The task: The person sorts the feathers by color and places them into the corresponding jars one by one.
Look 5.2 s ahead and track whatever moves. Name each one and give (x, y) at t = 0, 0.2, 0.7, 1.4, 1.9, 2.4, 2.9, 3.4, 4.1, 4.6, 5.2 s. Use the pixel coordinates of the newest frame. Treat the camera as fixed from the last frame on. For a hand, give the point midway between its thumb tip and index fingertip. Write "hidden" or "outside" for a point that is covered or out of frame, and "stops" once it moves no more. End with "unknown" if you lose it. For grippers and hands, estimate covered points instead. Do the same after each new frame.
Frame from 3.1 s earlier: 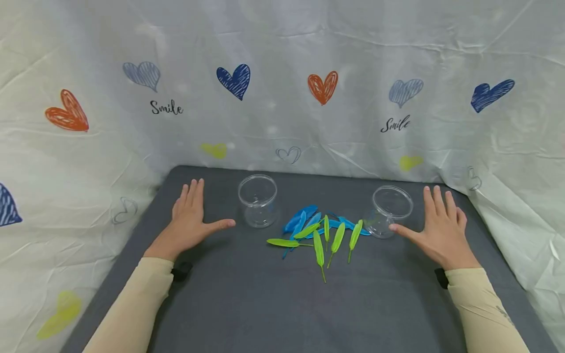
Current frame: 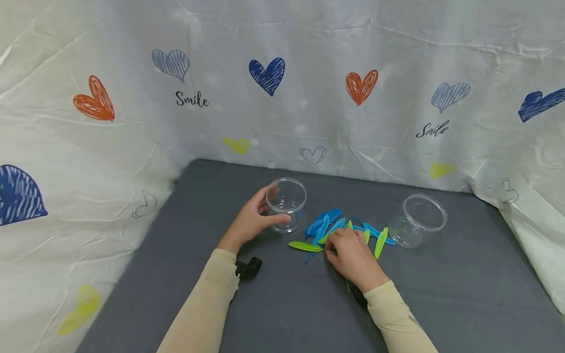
green feather: (308, 247) (305, 246) (319, 215) (296, 195) (285, 198) (288, 209) stops
right hand: (309, 249) (308, 247) (324, 218) (298, 191) (280, 189) (273, 193) (298, 194) (325, 216) (327, 225) stops

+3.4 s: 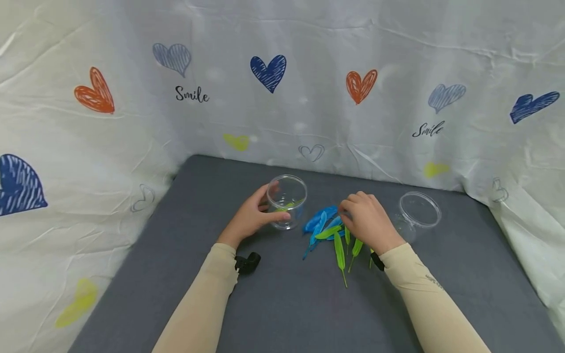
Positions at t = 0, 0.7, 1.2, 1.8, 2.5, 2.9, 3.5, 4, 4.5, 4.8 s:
green feather: (330, 231) (330, 231) (329, 233) (328, 230) (329, 225) (328, 222) (326, 190) (302, 190) (295, 194) (292, 195)
right hand: (322, 213) (325, 222) (323, 224) (323, 222) (324, 219) (325, 215) (323, 184) (299, 181) (289, 185) (285, 187)

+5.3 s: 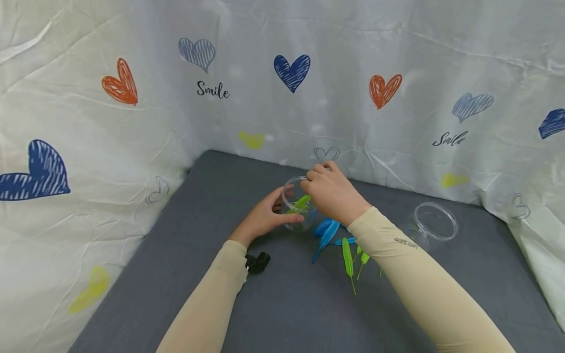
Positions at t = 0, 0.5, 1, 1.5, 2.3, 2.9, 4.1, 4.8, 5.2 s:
green feather: (348, 260) (348, 260) (348, 260) (348, 260) (348, 260) (340, 264) (351, 248) (342, 202) (325, 192)
right hand: (292, 191) (290, 192) (305, 194) (336, 240) (336, 282) (344, 283) (358, 261) (355, 213) (335, 195)

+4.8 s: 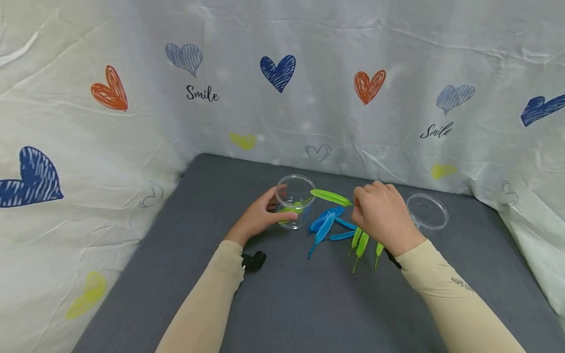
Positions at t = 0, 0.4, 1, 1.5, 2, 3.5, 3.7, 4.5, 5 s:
green feather: (334, 198) (316, 189) (300, 190) (293, 192) (295, 204) stops
right hand: (345, 207) (326, 191) (298, 185) (283, 184) (284, 183) (333, 246) stops

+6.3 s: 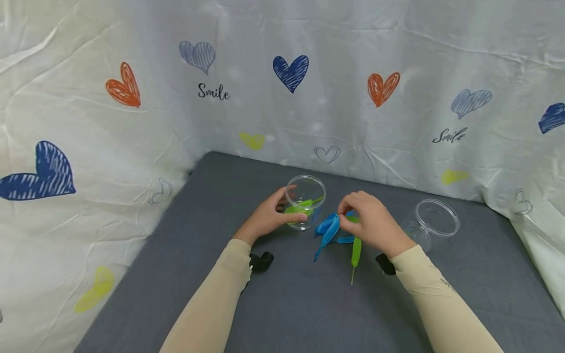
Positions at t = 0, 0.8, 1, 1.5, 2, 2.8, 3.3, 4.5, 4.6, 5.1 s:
small green feather: (353, 219) (330, 206) (325, 203) (310, 194) (305, 204) (301, 214) stops
right hand: (322, 215) (294, 185) (290, 182) (283, 180) (286, 187) (289, 196) (314, 226) (335, 273) stops

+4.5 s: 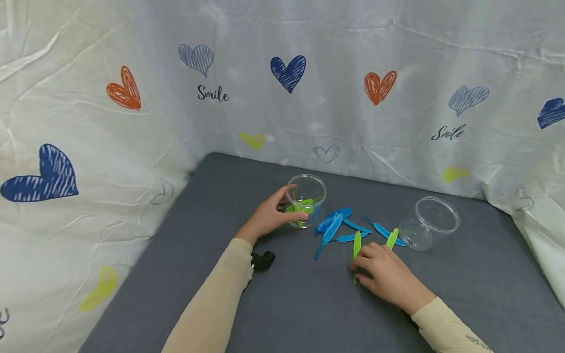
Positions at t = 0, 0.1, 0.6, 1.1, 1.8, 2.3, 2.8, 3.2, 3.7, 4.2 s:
green feather: (357, 248) (358, 248) (363, 249) hidden hidden (355, 249) (344, 221) (336, 211) (326, 199) (316, 188)
right hand: (335, 271) (334, 272) (333, 268) (331, 267) (331, 264) (326, 249) (312, 219) (303, 202) (297, 184) (290, 174)

